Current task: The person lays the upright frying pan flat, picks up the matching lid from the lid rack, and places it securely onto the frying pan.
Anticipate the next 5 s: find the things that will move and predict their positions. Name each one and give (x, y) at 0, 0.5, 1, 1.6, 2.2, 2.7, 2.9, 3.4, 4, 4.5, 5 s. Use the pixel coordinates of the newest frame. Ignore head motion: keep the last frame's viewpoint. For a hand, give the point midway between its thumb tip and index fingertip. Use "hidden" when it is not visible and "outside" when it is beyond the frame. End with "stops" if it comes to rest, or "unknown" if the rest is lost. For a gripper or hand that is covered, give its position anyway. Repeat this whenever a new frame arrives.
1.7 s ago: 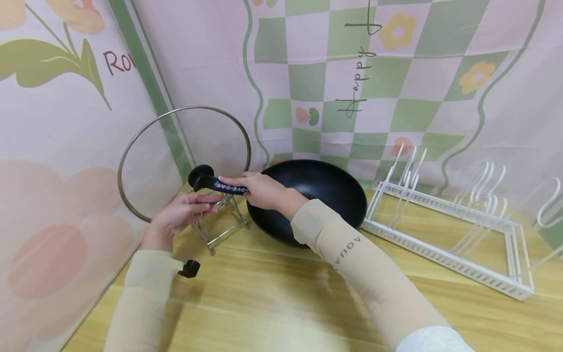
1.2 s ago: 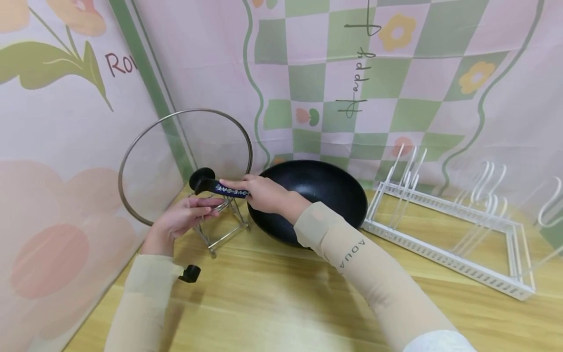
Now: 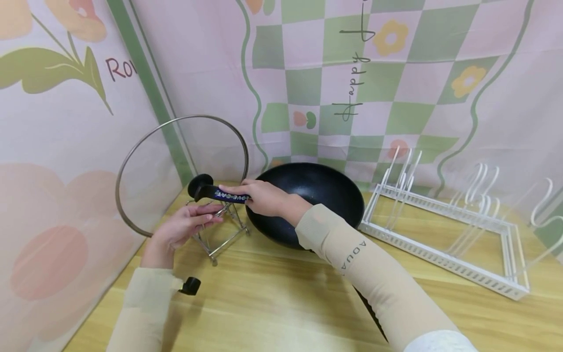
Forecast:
glass pan lid with black handle: (183, 177) (183, 178) (183, 178) (182, 177) (181, 177) (181, 177) (182, 177) (182, 177) (182, 177) (181, 169) (182, 162)
right hand: (246, 195) (246, 195) (239, 195) (230, 191) (227, 191) (224, 192) (225, 192) (225, 192) (225, 191) (226, 186) (226, 179)

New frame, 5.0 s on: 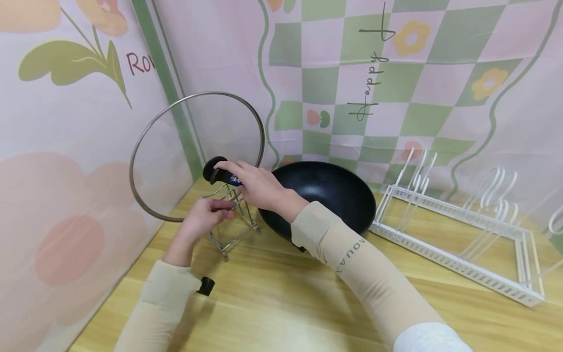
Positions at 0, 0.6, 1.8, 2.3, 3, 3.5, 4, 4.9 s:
glass pan lid with black handle: (198, 157) (202, 149) (212, 134) (223, 126) (241, 119) (252, 115) (260, 113) (270, 115)
left hand: (243, 209) (243, 208) (242, 203) (240, 198) (235, 194) (224, 178) (222, 168) (234, 168)
right hand: (241, 176) (244, 170) (252, 161) (261, 156) (276, 151) (283, 149) (290, 148) (299, 149)

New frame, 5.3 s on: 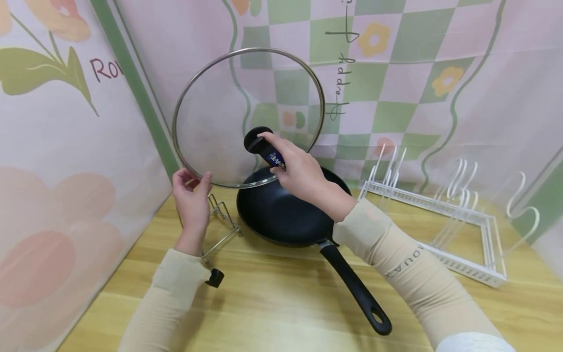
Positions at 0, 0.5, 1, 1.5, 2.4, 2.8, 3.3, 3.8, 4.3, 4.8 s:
glass pan lid with black handle: (249, 118) (256, 120) (260, 121) (265, 122) (271, 125) (273, 125) (277, 125) (279, 126) (282, 129) (285, 132)
left hand: (214, 171) (220, 170) (224, 171) (230, 171) (236, 174) (237, 174) (241, 175) (243, 176) (245, 178) (248, 180)
right hand: (278, 151) (282, 151) (285, 150) (288, 149) (293, 147) (296, 146) (301, 145) (304, 143) (306, 143) (309, 142)

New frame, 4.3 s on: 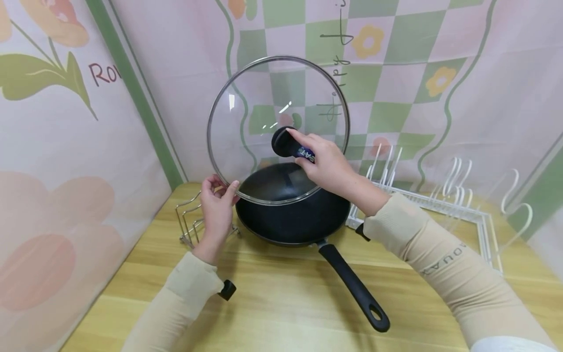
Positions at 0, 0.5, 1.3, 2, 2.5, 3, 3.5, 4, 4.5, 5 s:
glass pan lid with black handle: (279, 130) (282, 133) (286, 143) (287, 148) (289, 152) (291, 157) (294, 161) (296, 164) stops
left hand: (244, 179) (246, 181) (250, 185) (248, 187) (250, 188) (251, 189) stops
right hand: (303, 143) (306, 143) (310, 146) (311, 146) stops

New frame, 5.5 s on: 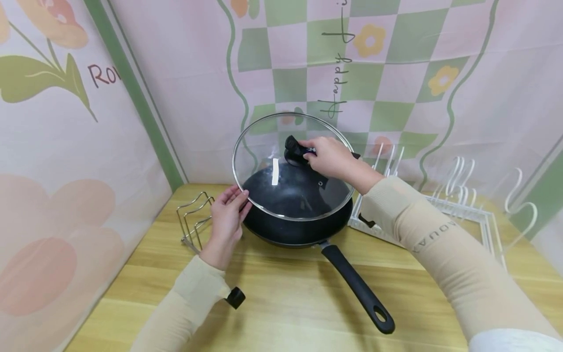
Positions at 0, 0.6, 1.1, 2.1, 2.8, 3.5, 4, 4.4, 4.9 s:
glass pan lid with black handle: (295, 166) (295, 167) (293, 168) (291, 174) (291, 178) (292, 182) (292, 183) stops
left hand: (256, 188) (256, 188) (257, 191) (252, 192) (252, 197) (252, 199) (254, 201) (254, 203) (255, 206)
right hand: (312, 146) (311, 146) (309, 147) (304, 153) (303, 158) (304, 161) (304, 162) (304, 165) (305, 168)

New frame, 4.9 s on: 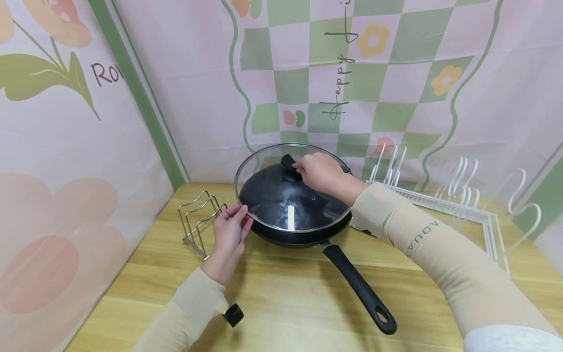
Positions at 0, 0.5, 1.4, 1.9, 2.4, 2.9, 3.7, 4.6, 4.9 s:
glass pan lid with black handle: (294, 188) (293, 191) (292, 195) (294, 196) (295, 197) (294, 199) stops
left hand: (256, 206) (256, 207) (255, 209) (255, 210) (256, 211) (257, 215) stops
right hand: (307, 168) (305, 171) (304, 175) (305, 177) (306, 178) stops

